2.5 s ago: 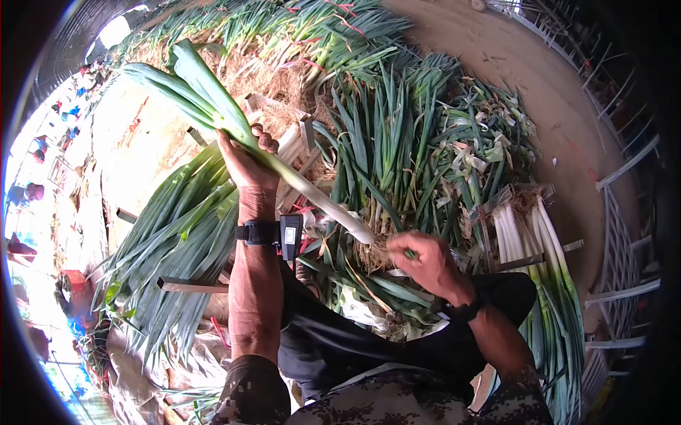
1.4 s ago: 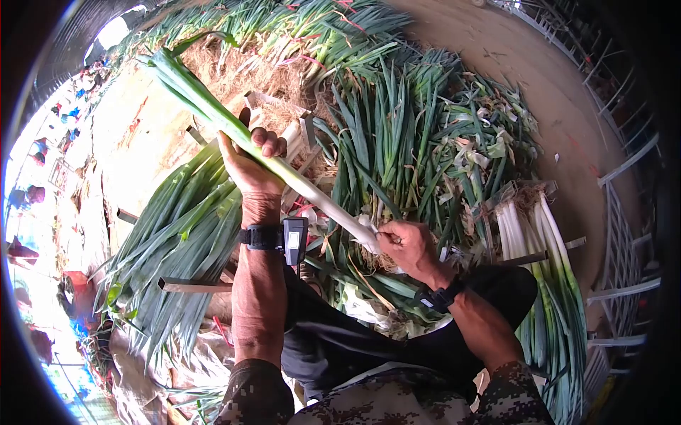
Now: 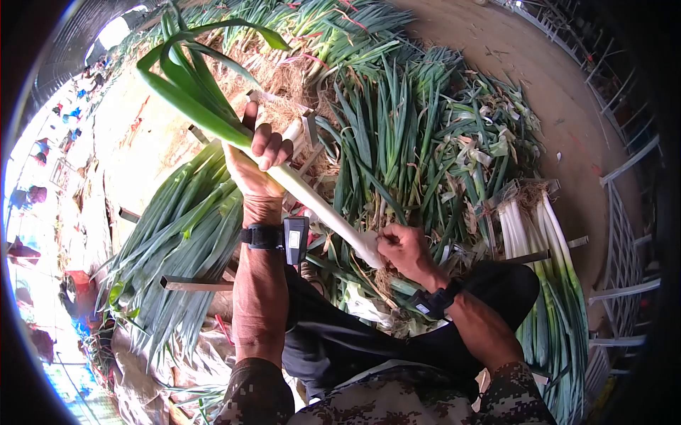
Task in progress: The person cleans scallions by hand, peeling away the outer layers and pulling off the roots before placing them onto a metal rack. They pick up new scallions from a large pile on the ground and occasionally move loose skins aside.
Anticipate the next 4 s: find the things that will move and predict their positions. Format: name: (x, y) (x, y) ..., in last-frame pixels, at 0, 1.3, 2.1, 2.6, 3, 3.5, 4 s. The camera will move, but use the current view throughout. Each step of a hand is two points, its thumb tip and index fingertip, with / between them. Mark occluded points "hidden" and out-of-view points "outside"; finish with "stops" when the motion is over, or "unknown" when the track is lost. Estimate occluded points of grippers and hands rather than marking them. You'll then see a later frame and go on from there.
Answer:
thick scallion with broad leaves: (261, 156) (264, 157) (270, 155) (270, 160) (271, 151) (275, 148) (262, 151)
left hand: (226, 129)/(258, 102) (229, 125)/(263, 104) (230, 127)/(268, 108) (241, 127)/(268, 107) (227, 126)/(258, 101) (235, 128)/(266, 121) (224, 130)/(247, 124)
right hand: (379, 243)/(380, 240) (399, 248)/(396, 241) (380, 248)/(380, 243) (378, 258)/(377, 265) (398, 229)/(396, 222) (374, 245)/(379, 238) (382, 294)/(382, 285)

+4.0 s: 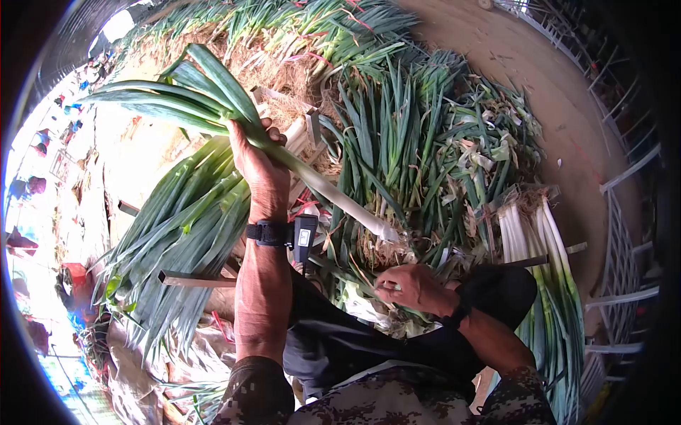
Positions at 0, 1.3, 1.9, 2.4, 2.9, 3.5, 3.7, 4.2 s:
thick scallion with broad leaves: (266, 147) (271, 150) (273, 153) (270, 154) (281, 156) (273, 155) (271, 159) (264, 164)
left hand: (228, 124)/(252, 119) (244, 126)/(265, 125) (238, 128)/(261, 126) (231, 128)/(256, 125) (243, 129)/(272, 117) (229, 125)/(261, 110) (225, 127)/(260, 110) (232, 125)/(258, 110)
right hand: (382, 294)/(382, 285) (390, 242)/(393, 241) (390, 246)/(393, 245) (394, 254)/(393, 241) (402, 238)/(403, 236) (385, 249)/(386, 243) (389, 253)/(390, 248) (406, 255)/(402, 244)

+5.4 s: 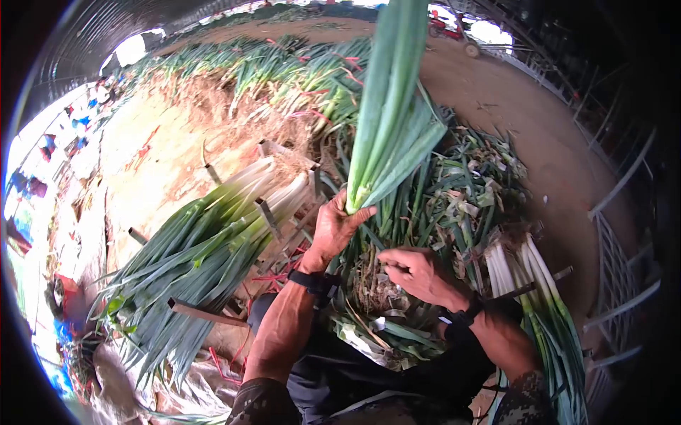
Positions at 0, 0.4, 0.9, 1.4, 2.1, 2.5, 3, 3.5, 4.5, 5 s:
thick scallion with broad leaves: (358, 197) (397, 238) (445, 230) (508, 252) (518, 247) (623, 322) (574, 316) (561, 318) (557, 288) (557, 288)
left hand: (376, 208)/(369, 191) (391, 243)/(397, 226) (356, 217)/(357, 205) (396, 227)/(392, 209) (374, 193)/(384, 193) (410, 218)/(399, 213) (405, 233)/(401, 234) (415, 239)/(410, 240) (386, 215)/(385, 211) (368, 263)/(370, 269)
right hand: (391, 271)/(384, 259) (406, 253)/(400, 212) (459, 247)/(448, 210) (512, 273)/(513, 236) (521, 266)/(522, 227) (614, 336)/(630, 310) (567, 332)/(578, 308) (552, 334)/(563, 316) (535, 240)/(533, 231) (482, 213)/(470, 209)

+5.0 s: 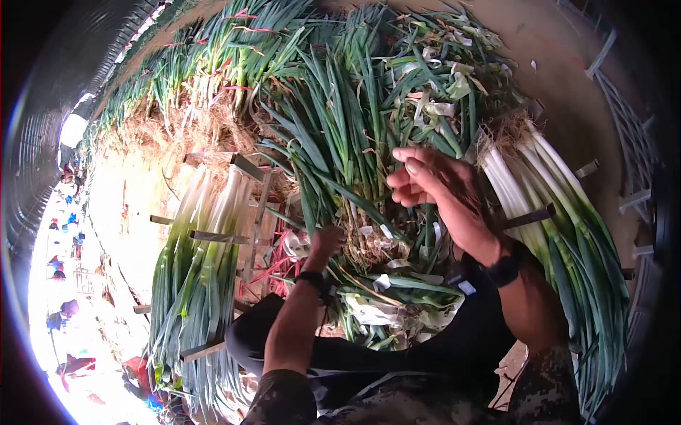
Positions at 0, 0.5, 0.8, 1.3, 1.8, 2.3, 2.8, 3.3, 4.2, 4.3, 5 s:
thin scallion with forked leaves: hidden (358, 180) (367, 162) (370, 168) (356, 171) (349, 174) (371, 146) (288, 183) (206, 200) (219, 199) (183, 238)
left hand: (338, 229)/(344, 233) (377, 226)/(372, 230) (375, 208)/(381, 203) (359, 276)/(366, 251) (371, 302)/(369, 282) (356, 229)/(348, 205) (358, 274)/(356, 279) (286, 185)/(294, 180) (193, 197)/(203, 189) (212, 194)/(223, 186) (166, 236)/(175, 230)
right hand: (414, 163)/(398, 155) (423, 154)/(407, 147) (420, 153)/(403, 144) (395, 144)/(388, 151) (366, 159)/(363, 155) (350, 173)/(346, 179) (374, 135)/(358, 142) (329, 203)/(336, 206) (321, 257)/(315, 244) (319, 253)/(314, 244) (412, 268)/(413, 264)

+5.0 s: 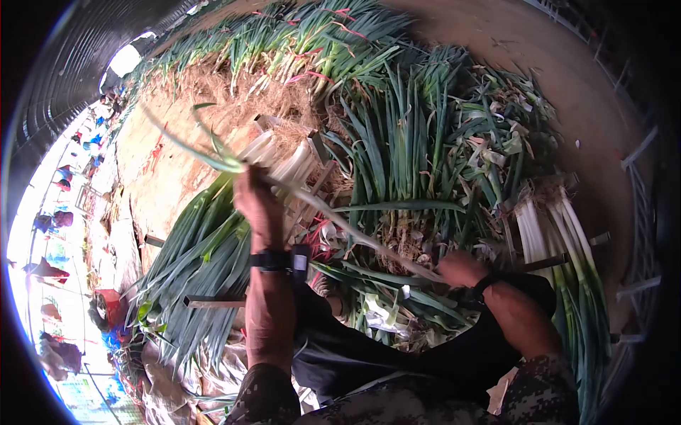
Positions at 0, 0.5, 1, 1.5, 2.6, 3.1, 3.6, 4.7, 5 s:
thin scallion with forked leaves: (261, 177) (252, 173) (269, 173) (265, 167) (310, 169) (309, 172) (273, 187) (224, 411) (251, 400)
left hand: (246, 169)/(254, 167) (224, 166)/(232, 157) (235, 166)/(241, 158) (246, 160)/(259, 145) (315, 165)/(327, 147) (313, 170)/(324, 148) (247, 180)/(260, 153) (200, 419)/(204, 415) (224, 416)/(231, 417)
right hand: (446, 278)/(447, 275) (407, 248)/(402, 227) (389, 233)/(381, 228) (423, 220)/(427, 206) (409, 176)/(403, 180) (385, 214)/(381, 195) (475, 156)/(470, 157) (413, 226)/(414, 220) (417, 226)/(416, 219)

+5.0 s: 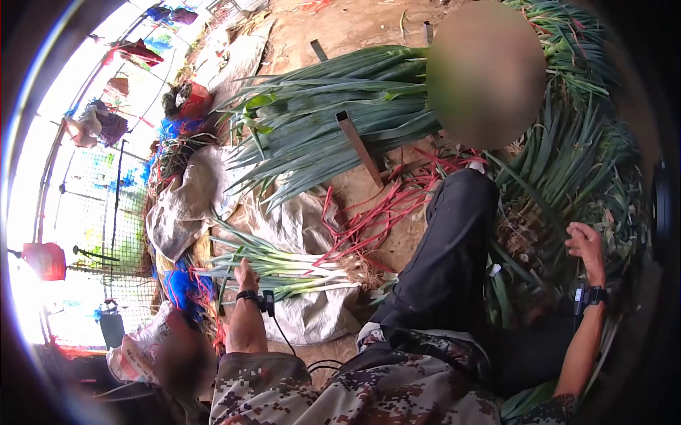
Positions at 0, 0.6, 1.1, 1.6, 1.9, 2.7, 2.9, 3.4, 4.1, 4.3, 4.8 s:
medium scallion with broken leaves: hidden hidden (557, 204) (606, 214) (607, 208) (635, 222) (628, 194) (601, 167) (572, 108) (590, 135) (585, 149)
left hand: (243, 257)/(247, 262) (597, 169)/(594, 168) (532, 247)/(526, 241) (593, 223)/(593, 229) (579, 231)/(577, 233) (586, 242)/(588, 229) (612, 215)/(608, 209) (609, 172)/(600, 174) (576, 97)/(578, 105) (597, 133)/(596, 139) (600, 155)/(596, 156)
right hand: (575, 229)/(572, 224) (630, 253)/(626, 241) (637, 283)/(634, 272) (635, 275)/(633, 263) (641, 261)/(639, 251) (639, 229)/(627, 212) (626, 222)/(612, 209) (621, 204)/(609, 197) (541, 278)/(540, 273) (594, 200)/(594, 191) (581, 195)/(580, 194)

